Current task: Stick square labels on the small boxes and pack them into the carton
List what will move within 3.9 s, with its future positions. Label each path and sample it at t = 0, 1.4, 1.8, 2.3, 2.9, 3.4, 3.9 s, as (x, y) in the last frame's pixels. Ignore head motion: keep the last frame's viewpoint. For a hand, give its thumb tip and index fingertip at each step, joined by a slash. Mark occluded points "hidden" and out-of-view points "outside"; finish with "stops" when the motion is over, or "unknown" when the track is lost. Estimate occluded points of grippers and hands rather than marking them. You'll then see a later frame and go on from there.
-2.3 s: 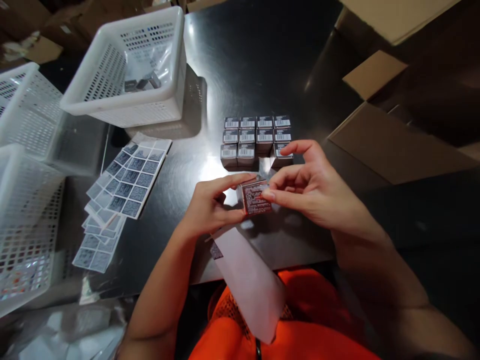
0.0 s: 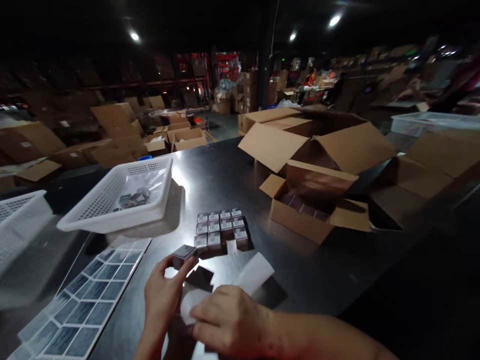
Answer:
small dark box: (184, 256) (216, 270) (216, 271) (215, 270) (216, 270) (217, 277) (209, 276)
white label backing sheet: (225, 295) outside outside (228, 356) (229, 356) (234, 358) outside
left hand: (190, 255)/(179, 263) (211, 288)/(207, 257) (212, 285)/(207, 258) (211, 285)/(207, 257) (211, 286)/(206, 257) (213, 289)/(210, 262) (216, 280)/(214, 261)

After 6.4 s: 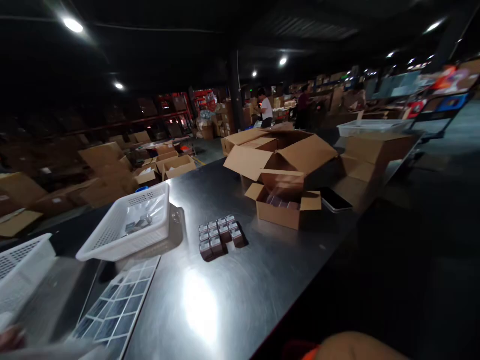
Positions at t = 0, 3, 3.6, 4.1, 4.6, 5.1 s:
small dark box: (237, 238) (237, 238) (237, 238) (237, 238) (231, 245) (223, 253)
white label backing sheet: hidden (187, 303) (231, 280) (232, 271) (224, 279) (222, 313)
square printed label: hidden hidden hidden (206, 256) (217, 241) (215, 220)
square printed label: hidden hidden (206, 277) (210, 276) (198, 288) hidden

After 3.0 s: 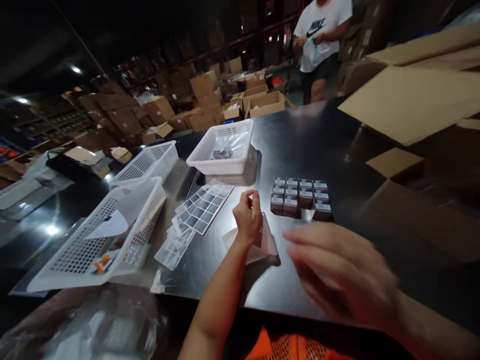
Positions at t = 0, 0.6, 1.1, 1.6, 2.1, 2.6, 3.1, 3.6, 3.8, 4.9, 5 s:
small dark box: (323, 211) (323, 211) (323, 211) (311, 215) (300, 220) (288, 225) (296, 222) (302, 226) stops
white label backing sheet: (253, 240) (307, 255) (313, 249) (294, 244) (284, 271) (277, 272) (286, 274) (289, 286) (289, 286) (290, 280) (291, 280)
square printed label: hidden hidden (284, 214) (306, 208) (305, 180) (316, 189) (334, 205) (312, 220) (312, 220) (307, 218) (308, 218)
square printed label: hidden (277, 233) (283, 235) (265, 234) hidden hidden hidden hidden hidden hidden hidden
left hand: (255, 192)/(257, 194) (292, 207)/(282, 211) (293, 210)/(278, 215) (272, 208)/(266, 212) (268, 211)/(264, 219) (306, 231)/(295, 219) (302, 230)/(294, 205) (301, 231)/(296, 209) stops

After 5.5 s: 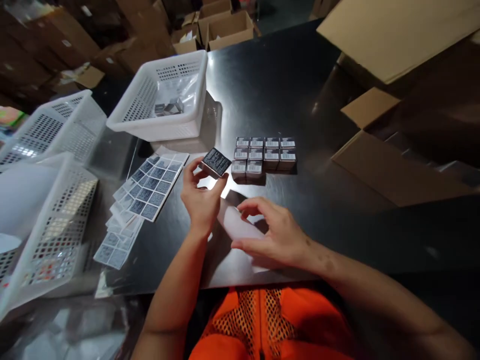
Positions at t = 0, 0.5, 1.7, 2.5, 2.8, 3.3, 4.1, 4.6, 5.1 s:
small dark box: (216, 163) (225, 169) (243, 180) (264, 193) (264, 195) (264, 195) (263, 196) (238, 178) (79, 232)
white label backing sheet: (241, 232) (254, 236) (245, 245) (273, 266) (274, 265) (274, 265) (275, 265) (235, 274) (156, 301)
square printed label: (216, 161) (226, 166) hidden hidden hidden hidden hidden hidden hidden
square printed label: hidden (231, 222) (279, 179) (268, 193) (267, 195) (266, 195) (267, 196) (237, 176) (75, 230)
left hand: (225, 176)/(205, 160) (231, 177)/(212, 165) (251, 199)/(238, 172) (260, 205)/(253, 178) (260, 207)/(256, 180) (261, 207)/(255, 180) (262, 207)/(255, 181) (240, 197)/(231, 173) (98, 243)/(104, 226)
right hand: (232, 241)/(240, 210) (240, 223)/(236, 206) (301, 189)/(311, 189) (277, 184)/(288, 162) (273, 188)/(293, 163) (272, 188)/(291, 165) (269, 189)/(296, 164) (274, 175)/(286, 159) (237, 224)/(240, 190)

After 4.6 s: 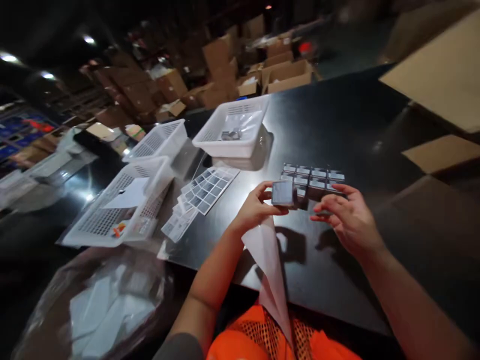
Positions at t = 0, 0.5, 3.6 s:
small dark box: (283, 193) (177, 203) outside
white label backing sheet: (270, 270) (207, 267) hidden
square printed label: (283, 192) (175, 202) hidden
left hand: (283, 207)/(277, 189) (188, 212)/(185, 205) (278, 215)/(278, 212)
right hand: (316, 196)/(329, 187) (276, 230)/(282, 205) outside

